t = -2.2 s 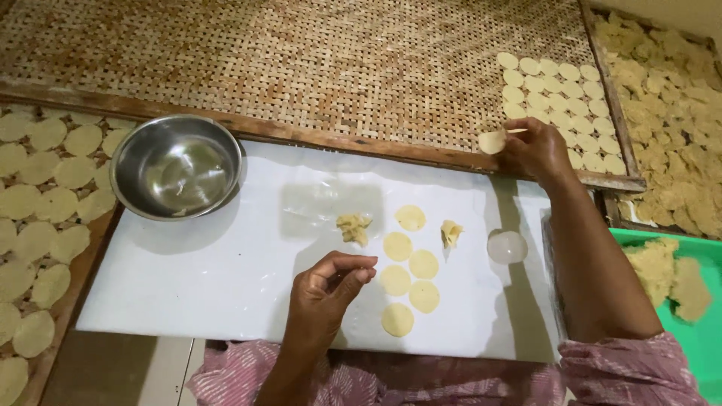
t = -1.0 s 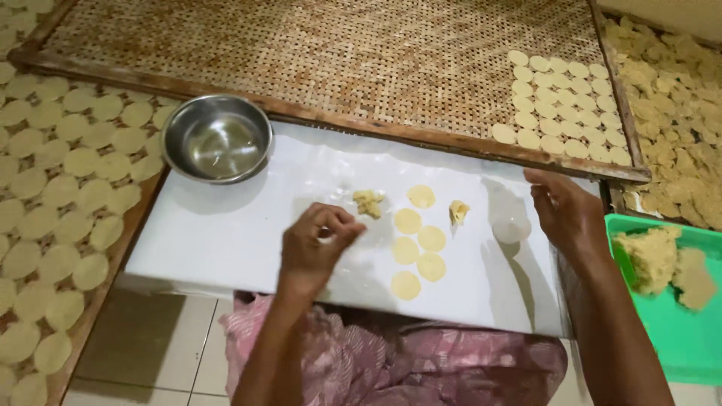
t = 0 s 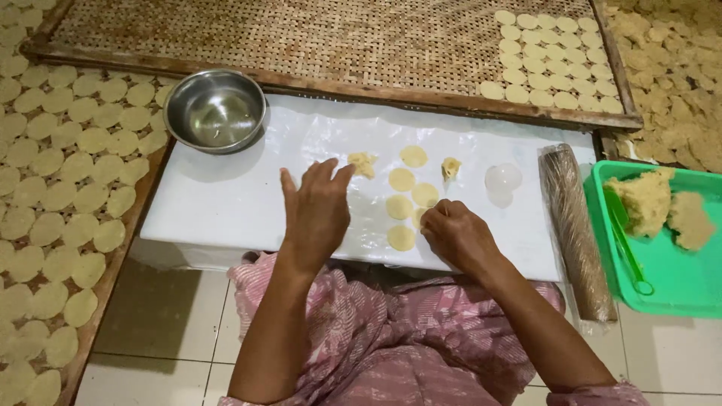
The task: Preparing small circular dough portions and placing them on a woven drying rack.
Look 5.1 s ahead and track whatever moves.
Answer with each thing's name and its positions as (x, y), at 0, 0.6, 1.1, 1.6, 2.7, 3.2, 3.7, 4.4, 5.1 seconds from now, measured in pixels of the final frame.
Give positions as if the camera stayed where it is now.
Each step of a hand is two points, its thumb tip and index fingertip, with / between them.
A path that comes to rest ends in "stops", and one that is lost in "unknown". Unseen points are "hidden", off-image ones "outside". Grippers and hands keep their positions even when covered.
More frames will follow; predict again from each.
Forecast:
thin round dough disc: (421, 220) (425, 212) (424, 194) (414, 179) (477, 55) (494, 69) (488, 52) (497, 69) (493, 76)
left hand: (332, 195)/(349, 166) (387, 199)/(402, 178) (398, 159)/(411, 156) (378, 152)/(395, 147) (373, 160)/(382, 161) (371, 158)/(379, 160) (371, 158)/(380, 162) (371, 160)/(380, 165) (362, 171)/(367, 173)
right hand: (426, 230)/(428, 222) (438, 206)/(431, 207) (446, 181)/(433, 179) (438, 174)/(426, 162) (490, 46)/(491, 33) (511, 61)/(508, 57) (503, 49)/(500, 38) (515, 74)/(510, 59) (530, 63)/(518, 49)

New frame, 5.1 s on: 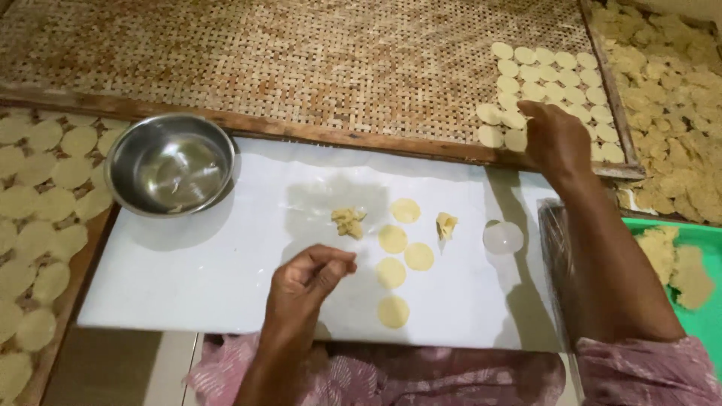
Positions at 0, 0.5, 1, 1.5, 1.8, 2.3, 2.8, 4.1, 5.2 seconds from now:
thin round dough disc: (419, 256) (419, 256) (421, 264) (417, 258) (417, 262) (414, 258) (415, 262) (489, 172) (488, 91)
left hand: (344, 263)/(351, 261) (217, 325)/(232, 305) (221, 314)/(210, 318) (334, 298)/(328, 287) (367, 287)/(365, 278) (372, 276)/(371, 268) (373, 255)/(379, 237) (361, 267)/(368, 266) (360, 267)/(372, 257)
right hand: (534, 118)/(521, 102) (491, 229)/(484, 209) (418, 285)/(413, 263) (426, 269)/(411, 248) (426, 267)/(416, 251) (424, 276)/(409, 252) (432, 259)/(423, 237) (510, 160)/(503, 145) (502, 84)/(502, 75)

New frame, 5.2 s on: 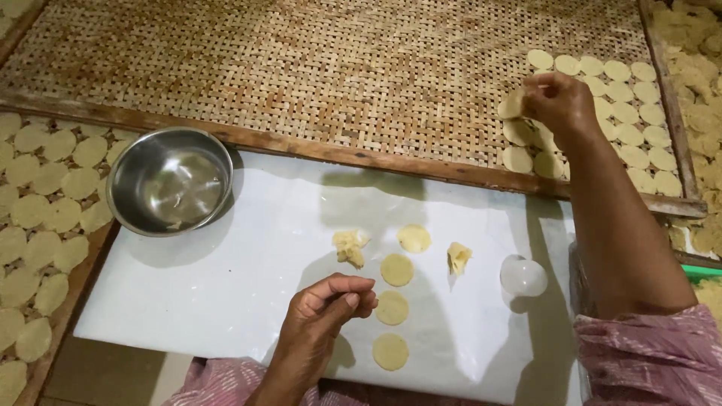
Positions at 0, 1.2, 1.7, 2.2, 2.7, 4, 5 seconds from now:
thin round dough disc: (390, 351) (390, 351) (390, 351) (390, 351) (396, 352) (414, 327) (497, 210)
left hand: (355, 298)/(369, 287) (360, 306)/(376, 296) (344, 297)/(355, 281) (313, 314)/(313, 306) (259, 323)/(270, 299) (374, 310)/(395, 287) (370, 307)/(382, 279)
right hand: (528, 98)/(528, 88) (530, 106)/(529, 94) (547, 114)/(538, 104) (527, 279)/(519, 260) (409, 360)/(406, 346) (448, 331)/(431, 318) (516, 203)/(506, 192)

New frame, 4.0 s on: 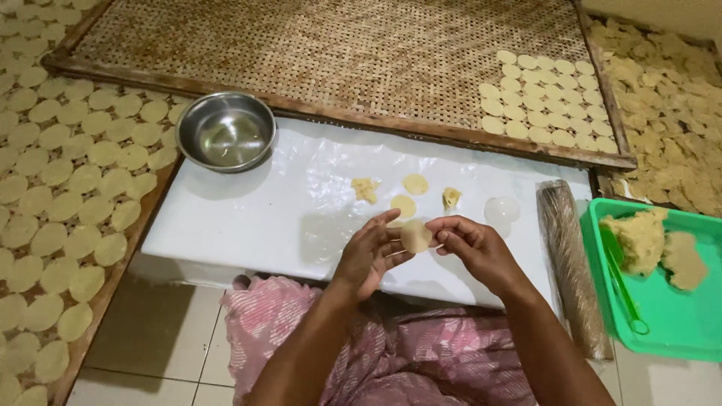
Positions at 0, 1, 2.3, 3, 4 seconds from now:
thin round dough disc: (415, 236) (479, 147) (495, 63) (495, 58) (487, 58)
left hand: (383, 222)/(398, 212) (380, 218)/(388, 203) (364, 254)/(369, 237) (364, 251)/(369, 235) (367, 214)/(367, 225)
right hand: (443, 233)/(429, 229) (493, 137)/(485, 133) (508, 60)/(507, 56) (507, 60)/(504, 51) (440, 196)/(439, 188)

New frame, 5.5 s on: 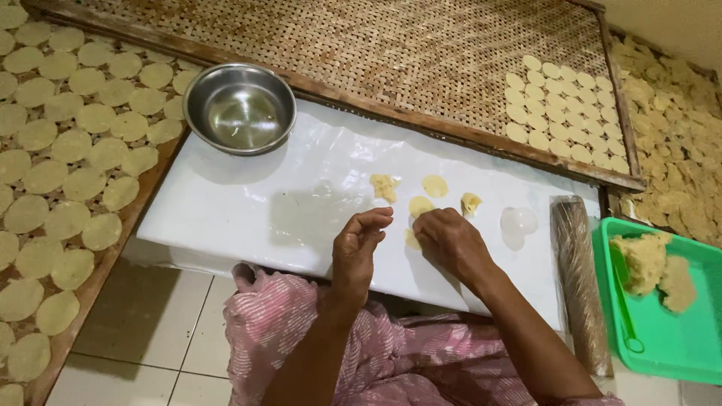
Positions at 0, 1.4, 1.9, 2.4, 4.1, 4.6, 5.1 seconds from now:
thin round dough disc: (415, 238) (404, 228) (412, 239) (468, 193) (529, 64) (528, 64) (521, 74)
left hand: (380, 226)/(387, 222) (372, 223)/(382, 202) (392, 228)/(403, 213) (377, 224)/(389, 213) unknown
right hand: (421, 235)/(419, 227) (436, 244)/(429, 232) (429, 236)/(430, 211) (486, 188)/(480, 174) (539, 67)/(541, 62) (539, 64)/(535, 65) (553, 65)/(548, 54)

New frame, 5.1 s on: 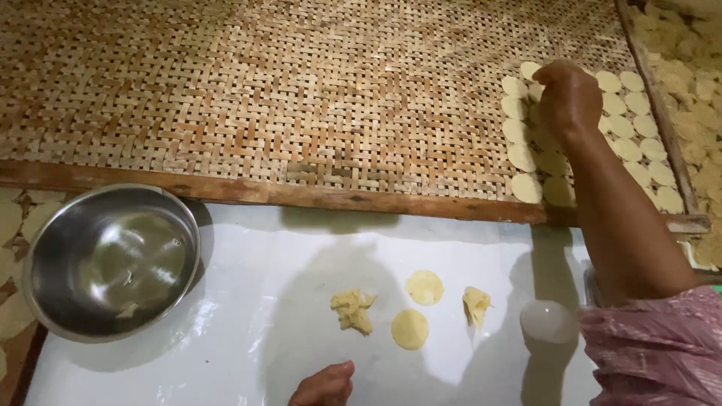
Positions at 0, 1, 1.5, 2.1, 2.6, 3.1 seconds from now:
thin round dough disc: (424, 288) (426, 280) (424, 289) (424, 298) (397, 394) (388, 379)
right hand: (546, 90)/(537, 78) (442, 282)/(435, 267) (439, 292)/(437, 285) (438, 300)/(427, 279) (417, 402)/(399, 396) outside

